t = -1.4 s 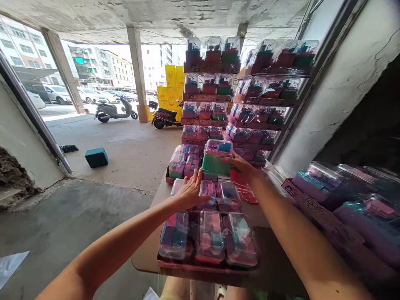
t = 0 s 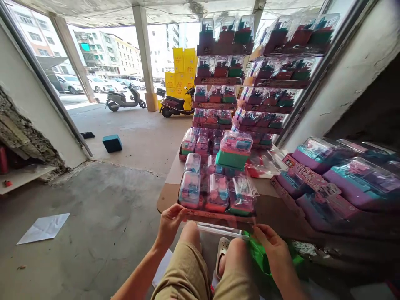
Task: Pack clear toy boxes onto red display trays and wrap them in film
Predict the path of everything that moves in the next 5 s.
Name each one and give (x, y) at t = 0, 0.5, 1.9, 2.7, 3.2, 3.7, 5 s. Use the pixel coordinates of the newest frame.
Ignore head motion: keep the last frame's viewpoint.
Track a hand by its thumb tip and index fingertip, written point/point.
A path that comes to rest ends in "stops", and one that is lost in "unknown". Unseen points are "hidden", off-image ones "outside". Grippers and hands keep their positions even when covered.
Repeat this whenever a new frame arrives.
left hand: (189, 208)/(186, 216) (184, 209)/(183, 215) (181, 211)/(180, 213) stops
right hand: (253, 227)/(254, 228) (245, 227)/(246, 228) (245, 221)/(244, 223) (243, 221)/(243, 224) (243, 221)/(243, 223) (242, 221)/(242, 224) (243, 219)/(245, 222)

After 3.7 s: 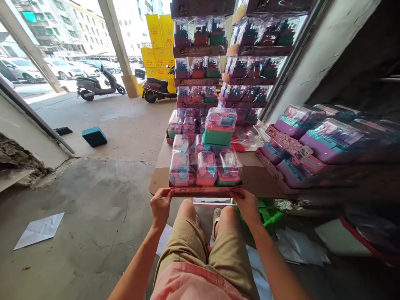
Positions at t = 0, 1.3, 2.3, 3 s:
right hand: (230, 190)/(231, 193) (232, 189)/(233, 191) (229, 188)/(233, 185) (201, 204)/(197, 194)

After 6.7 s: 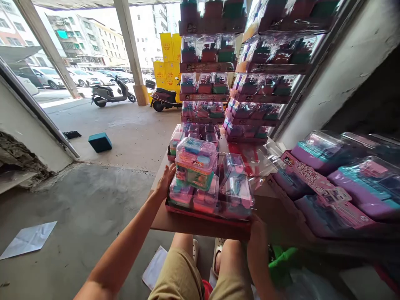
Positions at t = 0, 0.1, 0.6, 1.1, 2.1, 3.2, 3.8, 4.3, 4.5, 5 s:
clear toy box with green base: (196, 163) (196, 163) (196, 163) (196, 163) (211, 153) (206, 153) stops
thin red adhesive backing strip: hidden hidden hidden hidden hidden (175, 228) (186, 237) hidden hidden hidden
left hand: (168, 164)/(178, 165) (165, 171)/(174, 171) (177, 197)/(174, 210) (176, 198)/(173, 211) (177, 214)/(175, 218) (172, 220)/(169, 227) (173, 220)/(169, 231) (173, 220)/(167, 228) (173, 220)/(167, 228) (172, 214)/(170, 221)
right hand: (257, 222)/(248, 216) (259, 222)/(250, 216) (246, 221)/(245, 225) (244, 220)/(244, 226) (203, 159)/(227, 139) (170, 228)/(172, 228) (180, 241)/(182, 244) (289, 273)/(292, 272) (254, 233)/(254, 223) (242, 233)/(242, 238)

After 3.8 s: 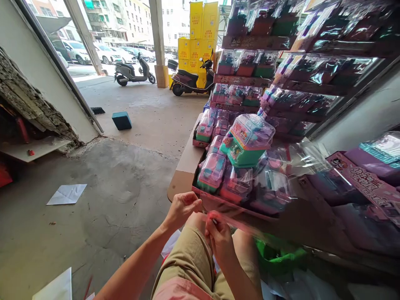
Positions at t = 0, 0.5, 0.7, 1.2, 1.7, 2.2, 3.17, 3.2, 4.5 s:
left hand: (204, 200)/(198, 209) (204, 200)/(196, 206) (205, 201)/(196, 206) (201, 195)/(197, 201) (200, 193)/(198, 198) (199, 190)/(196, 196) (200, 190)/(196, 196) (200, 190)/(196, 196) (198, 189)/(194, 190)
right hand: (208, 220)/(208, 224) (315, 273)/(316, 273) (285, 229)/(284, 219) (273, 226)/(269, 230) (269, 221)/(268, 225) (268, 217)/(268, 222) (266, 215)/(265, 220) (266, 215)/(265, 219) (266, 213)/(269, 220)

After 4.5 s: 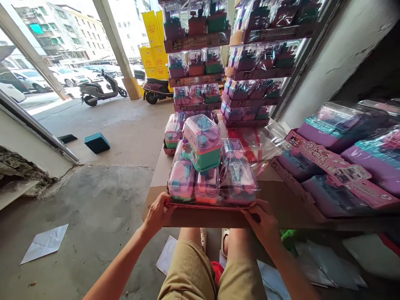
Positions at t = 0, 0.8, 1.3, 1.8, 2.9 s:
left hand: (173, 203)/(169, 206) (168, 194)/(166, 194) (196, 207)/(180, 197) (264, 258)/(258, 228) (175, 202)/(170, 204)
right hand: (244, 209)/(249, 215) (242, 222)/(242, 219) (240, 225)/(242, 222) (246, 221)/(249, 216) (241, 217)/(246, 214)

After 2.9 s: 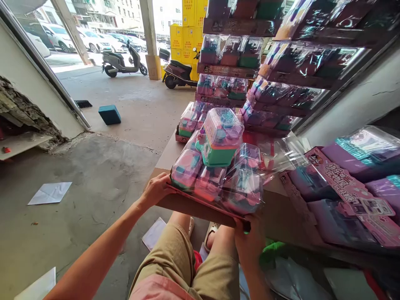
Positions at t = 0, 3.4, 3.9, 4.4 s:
film-wrapped red tray of toy boxes: (216, 180) hidden (214, 102) (214, 100)

